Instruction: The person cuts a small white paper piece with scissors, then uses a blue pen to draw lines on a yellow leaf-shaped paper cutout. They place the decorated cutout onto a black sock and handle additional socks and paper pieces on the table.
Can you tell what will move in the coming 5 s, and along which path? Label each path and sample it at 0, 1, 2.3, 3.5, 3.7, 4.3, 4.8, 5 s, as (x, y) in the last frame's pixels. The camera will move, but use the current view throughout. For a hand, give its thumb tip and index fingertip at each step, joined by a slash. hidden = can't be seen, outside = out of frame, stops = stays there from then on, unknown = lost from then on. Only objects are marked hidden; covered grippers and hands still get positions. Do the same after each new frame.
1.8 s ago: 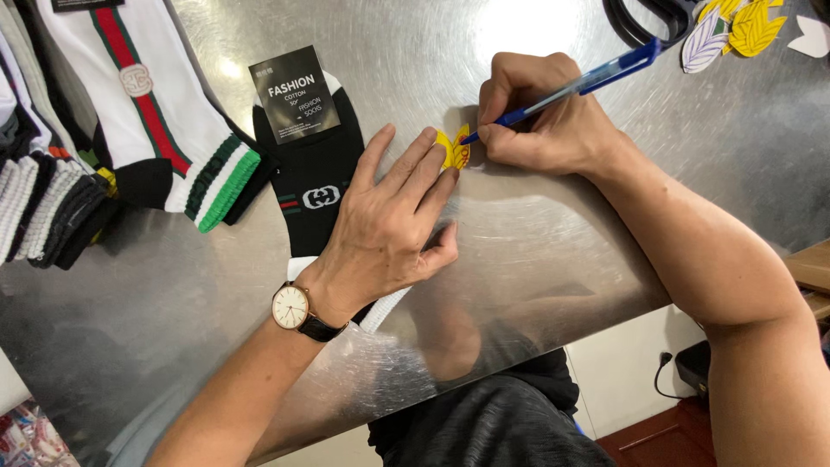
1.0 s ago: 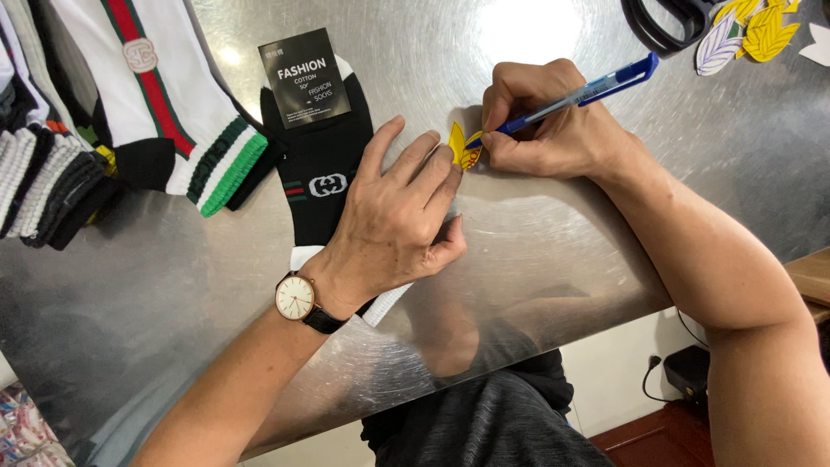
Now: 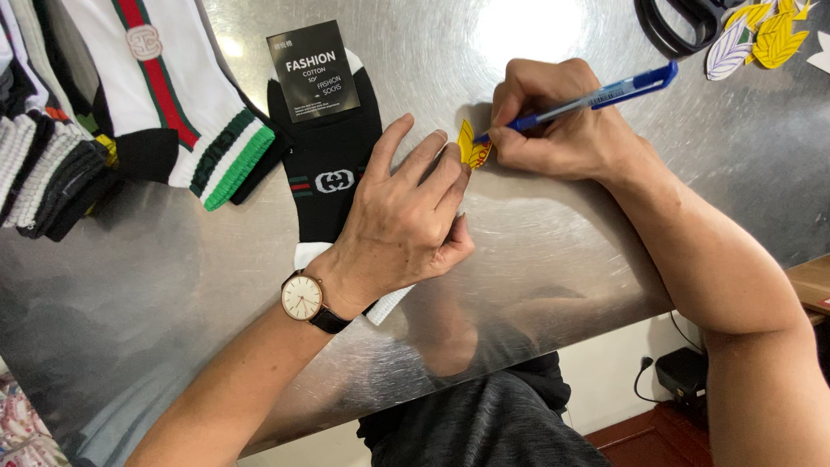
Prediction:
blue ballpoint pen: (578, 104) (576, 108) (578, 119) (596, 102) (589, 103) (569, 138) stops
yellow leaf-shaped paper cutout: (473, 147) (473, 148) (475, 151) (477, 152) (477, 153) (457, 151) stops
right hand: (494, 137)/(512, 129) (493, 143)/(514, 135) (495, 157)/(514, 148) (504, 143)/(524, 140) (503, 134)/(521, 127) (488, 167)/(505, 158) stops

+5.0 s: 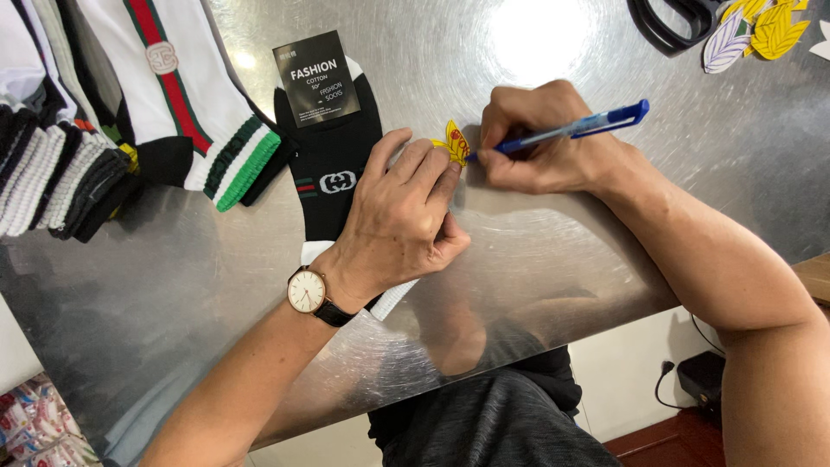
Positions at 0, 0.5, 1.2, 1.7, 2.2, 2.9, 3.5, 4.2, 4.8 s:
blue ballpoint pen: (560, 132) (561, 128) (561, 130) (561, 127) (500, 125) (570, 113) (571, 118) (587, 105) (577, 118)
yellow leaf-shaped paper cutout: (453, 144) (451, 143) (452, 144) (447, 159) (418, 172) (468, 145) (468, 143) (472, 144) (478, 157)
left hand: (444, 209)/(453, 173) (443, 208)/(451, 174) (444, 207)/(452, 175) (451, 249)/(448, 195) (403, 240)/(420, 187) (453, 209)/(465, 173) (452, 209)/(463, 175) (453, 213)/(473, 169) (445, 211)/(465, 179)
right hand: (481, 156)/(501, 144) (479, 154)/(501, 143) (484, 144)/(504, 136) (475, 176)/(493, 152) (455, 161)/(457, 150) (494, 143)/(513, 133) (491, 135)/(512, 126) (503, 129)/(524, 123) (502, 150)/(521, 143)

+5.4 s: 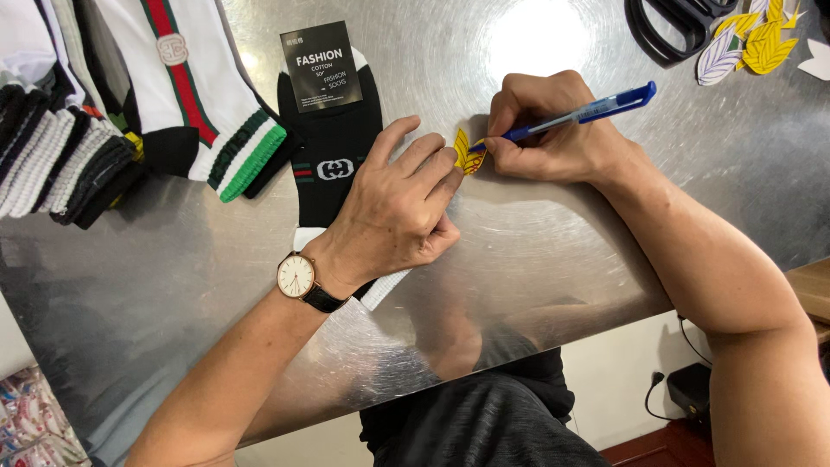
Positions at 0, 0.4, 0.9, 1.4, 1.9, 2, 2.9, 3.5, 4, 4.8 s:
blue ballpoint pen: (564, 119) (562, 116) (565, 114) (554, 120) (554, 122) (548, 123) (551, 133) (553, 130) (555, 125) (543, 134)

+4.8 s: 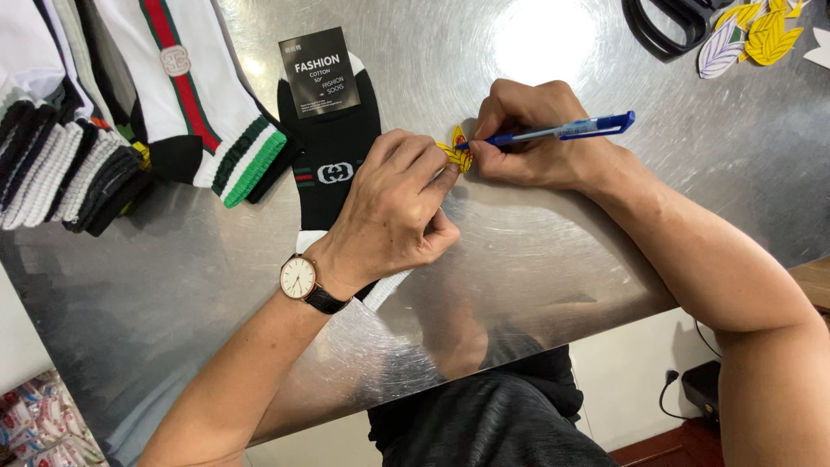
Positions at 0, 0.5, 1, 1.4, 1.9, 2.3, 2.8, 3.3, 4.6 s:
blue ballpoint pen: (547, 132) (550, 126) (557, 114) (558, 111) (563, 110) (567, 118) (577, 111) (562, 123) (562, 123)
right hand: (473, 152)/(493, 139) (472, 134)/(495, 123) (477, 125)/(500, 117) (481, 128)/(502, 124) (486, 135)/(508, 132) (487, 147)/(510, 140) (492, 142)/(512, 140) (486, 149)/(505, 142) (481, 145)/(503, 135)

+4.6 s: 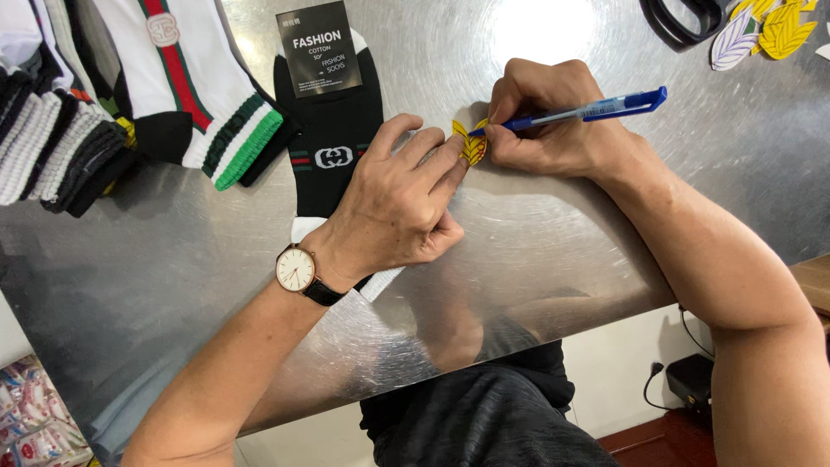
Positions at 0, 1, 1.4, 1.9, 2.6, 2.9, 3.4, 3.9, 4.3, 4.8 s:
blue ballpoint pen: (569, 114) (547, 107) (554, 108) (557, 114) (552, 123) (574, 128) (581, 128) (596, 120) (583, 125) (579, 127)
right hand: (485, 134)/(508, 125) (472, 126)/(492, 112) (474, 129)/(493, 117) (473, 144)/(495, 129) (480, 154)/(498, 141) (484, 154)/(497, 145) (489, 158)/(504, 151) (499, 154)/(515, 150) (493, 151)/(508, 147) (490, 154)/(508, 145)

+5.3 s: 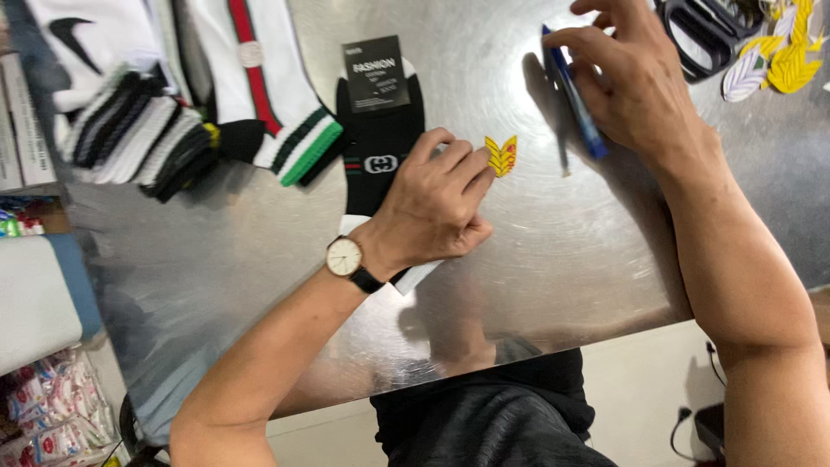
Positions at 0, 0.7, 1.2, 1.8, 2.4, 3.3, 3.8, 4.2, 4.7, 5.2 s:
blue ballpoint pen: (573, 93) (320, 396) stops
yellow leaf-shaped paper cutout: (501, 156) (498, 283) (526, 356) (438, 119) (396, 83) (402, 81) (404, 80) (407, 58) (413, 17) outside
black sock with card label: (380, 158) (388, 206) (402, 204) (397, 204) (400, 197) (399, 192) (400, 191) (403, 188) (358, 125) (221, 69)
left hand: (470, 207)/(479, 179) (402, 140)/(390, 128) (420, 129)/(415, 143) (398, 122)/(384, 130) (390, 109)/(385, 116) (404, 115)/(392, 115) (403, 117)/(392, 117) (396, 120)/(389, 121) (365, 155)/(367, 136) (236, 159)/(237, 152)
right hand: (580, 66)/(557, 50) (507, 358)/(508, 281) (546, 361)/(543, 351) (457, 127)/(436, 114) (404, 105)/(400, 97) (410, 92)/(409, 72) (413, 91)/(411, 66) (395, 77)/(399, 43) outside outside

